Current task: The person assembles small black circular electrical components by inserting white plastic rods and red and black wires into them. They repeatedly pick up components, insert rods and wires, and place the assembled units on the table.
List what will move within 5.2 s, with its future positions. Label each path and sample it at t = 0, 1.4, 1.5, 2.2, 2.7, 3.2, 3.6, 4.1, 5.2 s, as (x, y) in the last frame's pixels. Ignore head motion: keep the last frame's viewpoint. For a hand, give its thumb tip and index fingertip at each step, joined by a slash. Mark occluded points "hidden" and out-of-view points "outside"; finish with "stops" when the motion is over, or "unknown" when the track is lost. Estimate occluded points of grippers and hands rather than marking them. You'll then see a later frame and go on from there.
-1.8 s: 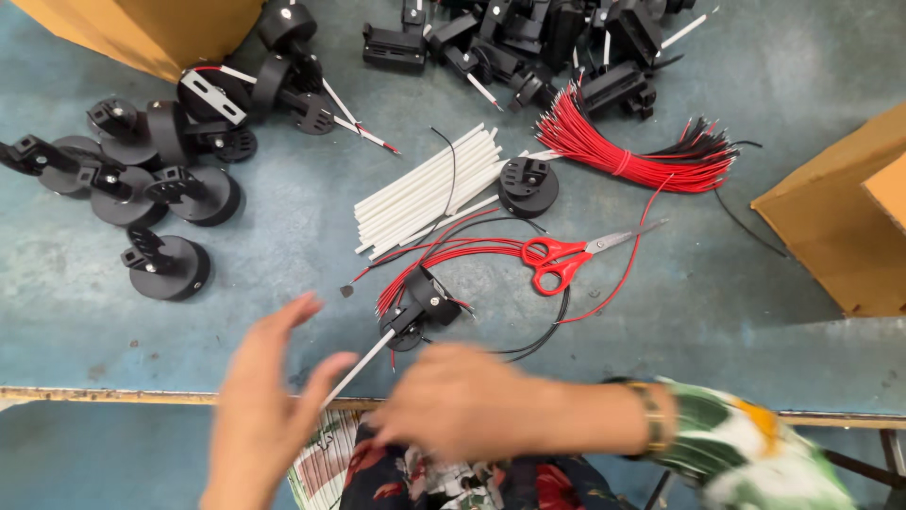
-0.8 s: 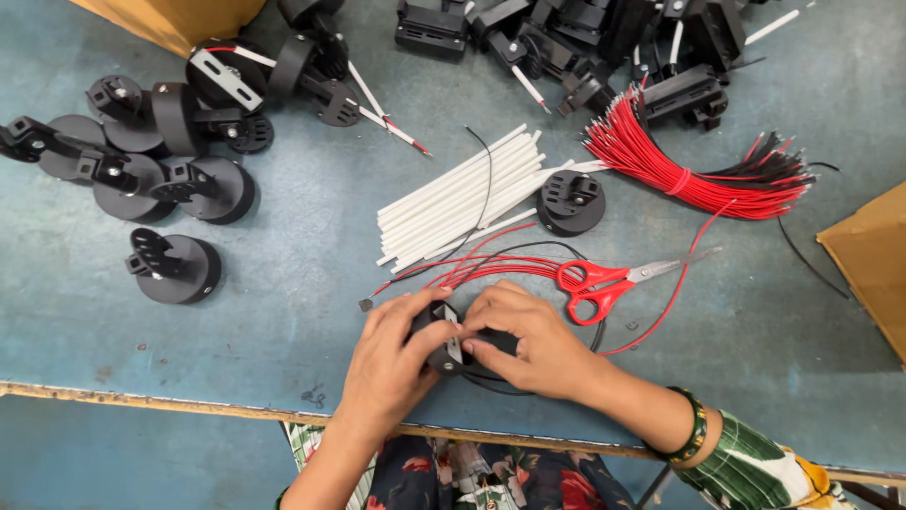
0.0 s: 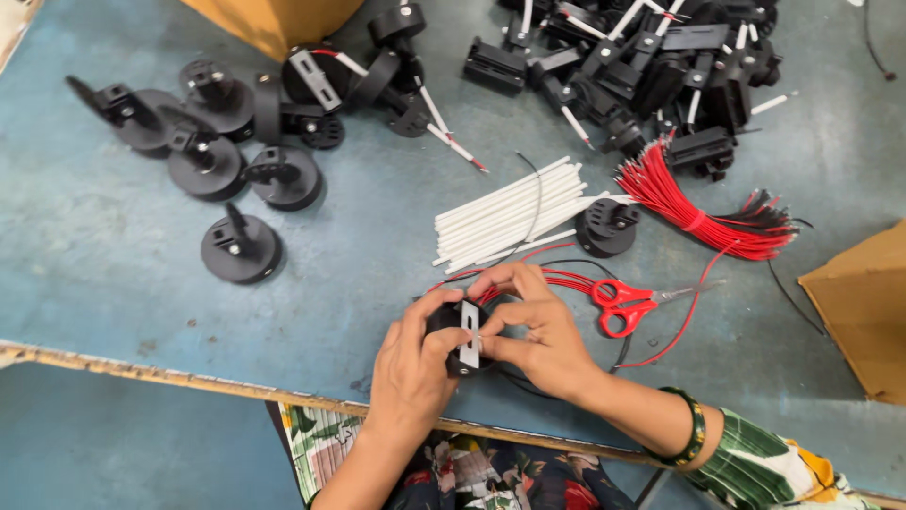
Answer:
black round lamp mount with metal bracket: (462, 337) outside outside outside outside outside (477, 505) (473, 393) (495, 340)
white sleeve with red and black wires: hidden hidden hidden (514, 507) (513, 506) outside (514, 495) (512, 403) (494, 381)
left hand: (458, 351)/(459, 327) outside outside outside/(483, 488) outside/(486, 484) outside outside/(460, 475) (482, 379)/(454, 314) (413, 342)/(419, 318)
right hand: (481, 352)/(483, 343) outside outside outside outside/(521, 501) outside outside/(527, 473) (545, 478)/(494, 355) (521, 354)/(504, 321)

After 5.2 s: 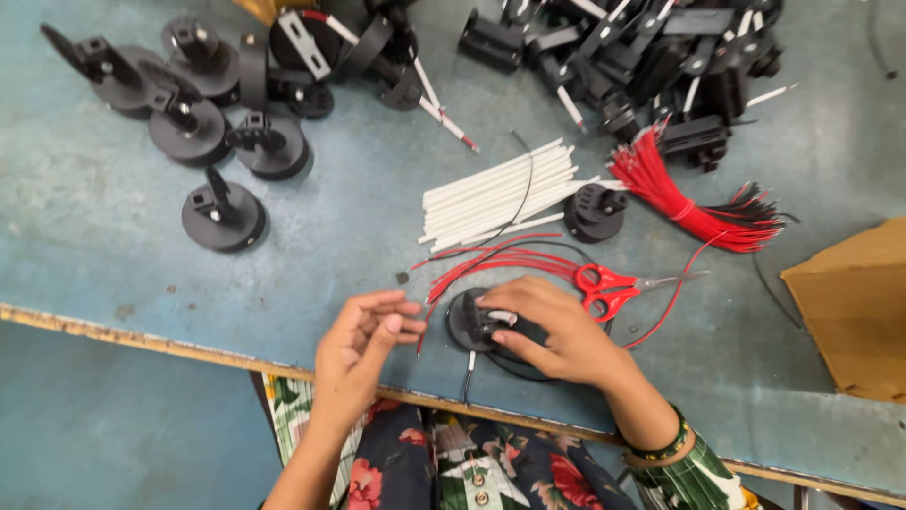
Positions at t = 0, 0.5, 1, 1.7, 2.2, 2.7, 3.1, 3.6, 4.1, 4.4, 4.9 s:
black round lamp mount with metal bracket: (477, 320) (472, 322) (440, 56) (458, 38) stops
white sleeve with red and black wires: (471, 360) (465, 366) outside outside outside outside outside outside outside hidden hidden
left hand: (396, 318)/(403, 296) (416, 339)/(420, 320) (415, 334)/(420, 322) (418, 334)/(420, 322) (406, 351)/(408, 335) (406, 348)/(406, 334) (421, 307)/(416, 290) (429, 285)/(421, 277) (442, 325)/(439, 312) (450, 313)/(452, 306) (479, 352)/(480, 339)
right hand: (502, 335)/(486, 302) (481, 321)/(478, 308) (438, 10)/outside (398, 97)/(402, 59) unknown

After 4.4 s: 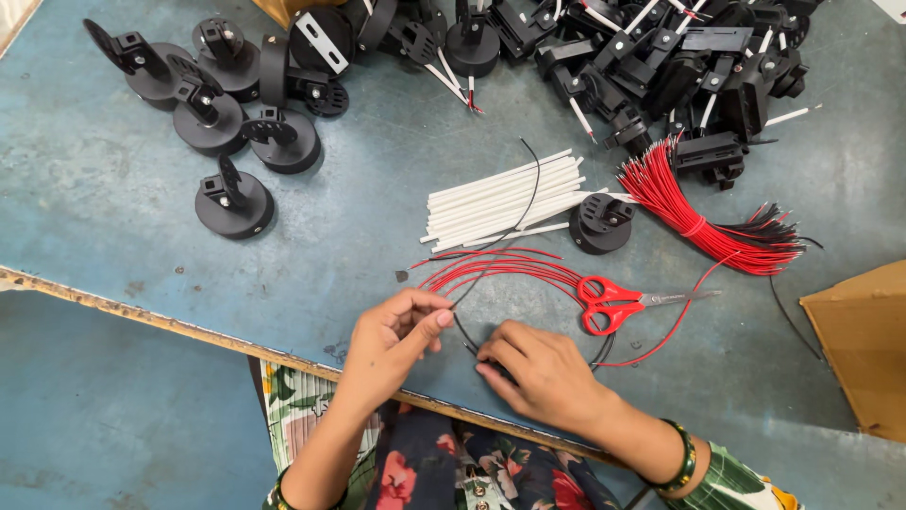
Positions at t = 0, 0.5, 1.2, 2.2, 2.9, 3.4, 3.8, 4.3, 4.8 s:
thin black wire: (538, 377) (530, 372) (550, 369) (541, 353) (552, 351) (544, 330) (492, 352) (553, 388) (565, 389)
thin red wire: (467, 265) (467, 265) (467, 265) (467, 265) (470, 269) (460, 276) (501, 342) (557, 384) (566, 390)
left hand: (445, 316)/(448, 309) (471, 357)/(472, 343) (481, 367)/(482, 355) (472, 343)/(471, 318) (415, 311)/(404, 309) (400, 326)/(387, 324) (442, 354)/(429, 342) (483, 378)/(480, 342) (491, 376)/(494, 354)
right hand: (483, 374)/(487, 359) (486, 372)/(492, 358) (495, 369)/(498, 352) (495, 343)/(496, 332) (500, 339)/(499, 327) (497, 331)/(494, 319) (458, 345)/(448, 328) (516, 376)/(516, 363) (517, 385)/(519, 375)

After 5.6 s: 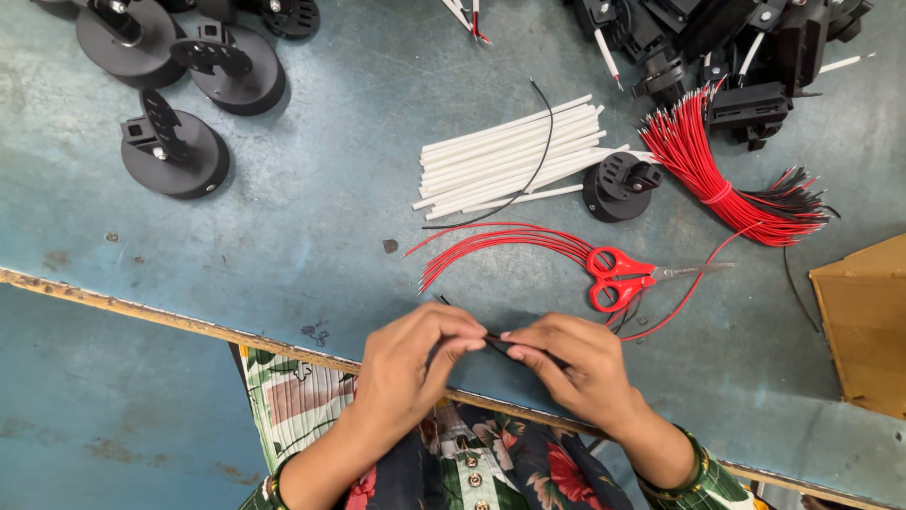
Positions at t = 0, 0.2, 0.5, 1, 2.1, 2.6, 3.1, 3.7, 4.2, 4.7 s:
white sleeve tube: hidden hidden hidden hidden (404, 47) (396, 219) (392, 222) (384, 229) (387, 237) (432, 274)
thin black wire: (559, 357) (555, 340) (557, 346) (555, 344) (570, 335) (582, 325) (580, 326) (573, 326) (572, 326) (563, 325)
thin red wire: (559, 357) (555, 340) (557, 346) (553, 343) (567, 333) (579, 323) (578, 325) (571, 326) (570, 326) (563, 325)
left hand: (474, 340)/(468, 331) (480, 323)/(465, 310) (502, 251)/(499, 210) (465, 150)/(472, 130) (410, 113)/(408, 97) (423, 236)/(427, 229) (421, 236)/(425, 232) (427, 252)/(427, 241) (456, 268)/(440, 249) (513, 316)/(513, 300)
right hand: (515, 351)/(514, 337) (532, 338)/(532, 325) (522, 331)/(523, 324) (518, 335)/(517, 326) (532, 325)/(531, 316) (547, 315)/(542, 311) (546, 319)/(544, 313) (536, 319)/(535, 311) stops

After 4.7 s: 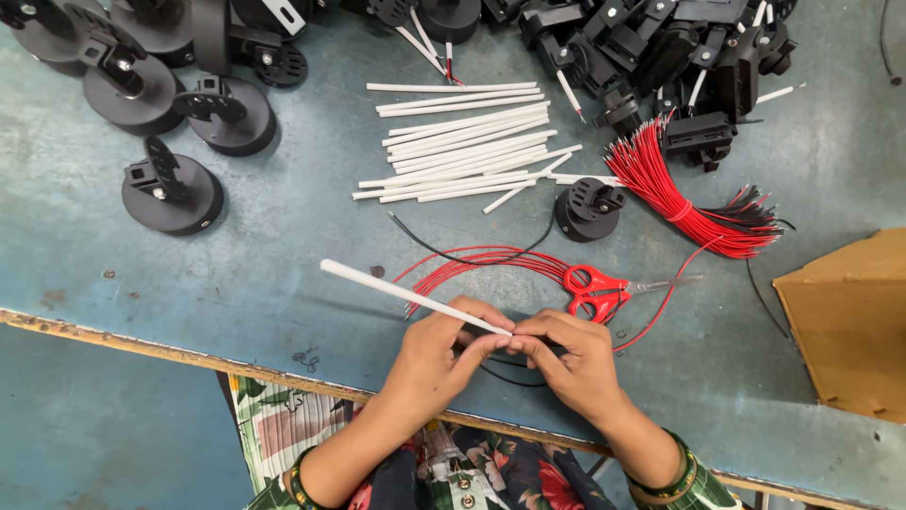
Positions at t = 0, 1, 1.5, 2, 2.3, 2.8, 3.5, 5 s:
black round lamp mount with metal bracket: (171, 193) (171, 193) (171, 193) (171, 193) (171, 193) (171, 193) (171, 193) (304, 260)
white sleeve tube: (418, 299) (293, 229) (429, 259) (429, 263) (410, 280) (463, 310) (434, 293) (464, 271)
thin black wire: (545, 343) (465, 304) (429, 259) (429, 263) (410, 280) hidden hidden hidden
thin red wire: (545, 343) (465, 304) (429, 259) (429, 263) (410, 280) hidden hidden hidden
left hand: (496, 336)/(496, 320) (434, 290)/(430, 276) (495, 329)/(494, 314) (488, 329)/(491, 304) (362, 258)/(372, 208) (380, 273)/(389, 264) (357, 276)/(367, 261) (324, 275)/(312, 251)
right hand: (517, 338)/(512, 330) (512, 340)/(506, 326) (511, 339)/(506, 332) (513, 337)/(506, 331) (514, 338)/(504, 333) (539, 328)/(549, 280) (482, 301)/(483, 290) (501, 277)/(501, 269)

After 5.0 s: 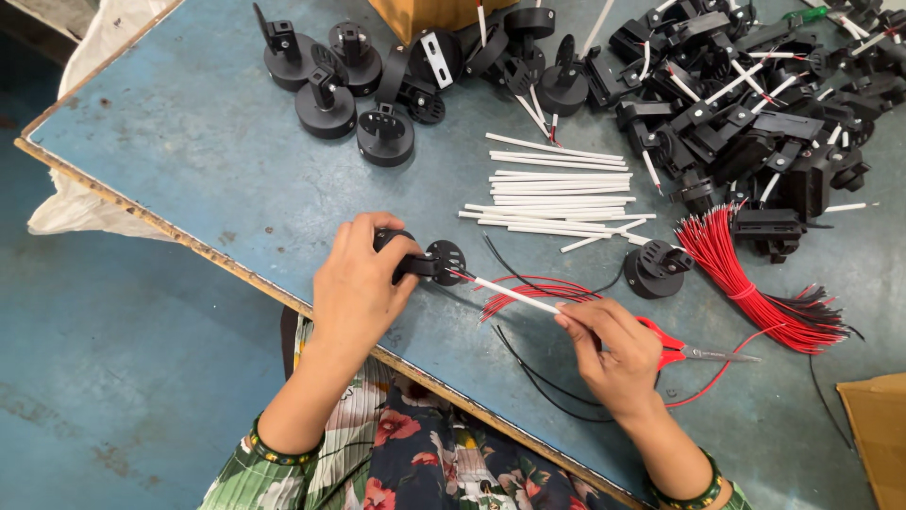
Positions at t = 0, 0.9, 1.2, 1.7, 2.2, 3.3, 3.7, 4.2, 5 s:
black round lamp mount with metal bracket: (405, 258) (409, 259) (414, 264) (427, 276) (429, 281) (426, 296) (439, 311) (476, 304) (455, 297)
white sleeve tube: (531, 302) (519, 312) (521, 309) (533, 303) (511, 321) (519, 311) (519, 316) (587, 295) (570, 300)
left hand: (412, 277)/(412, 254) (416, 276)/(414, 254) (415, 284)/(421, 260) (423, 295)/(431, 272) (425, 302)/(435, 276) (452, 333)/(423, 254) (485, 348)/(430, 262) (532, 347)/(475, 248) (501, 327)/(456, 251)
right hand: (563, 314)/(566, 307) (543, 324)/(547, 315) (550, 321)/(551, 311) (562, 312)/(567, 304) (547, 331)/(550, 321) (551, 320)/(551, 312) (556, 319)/(548, 314) (598, 302)/(599, 288) (608, 302)/(603, 300)

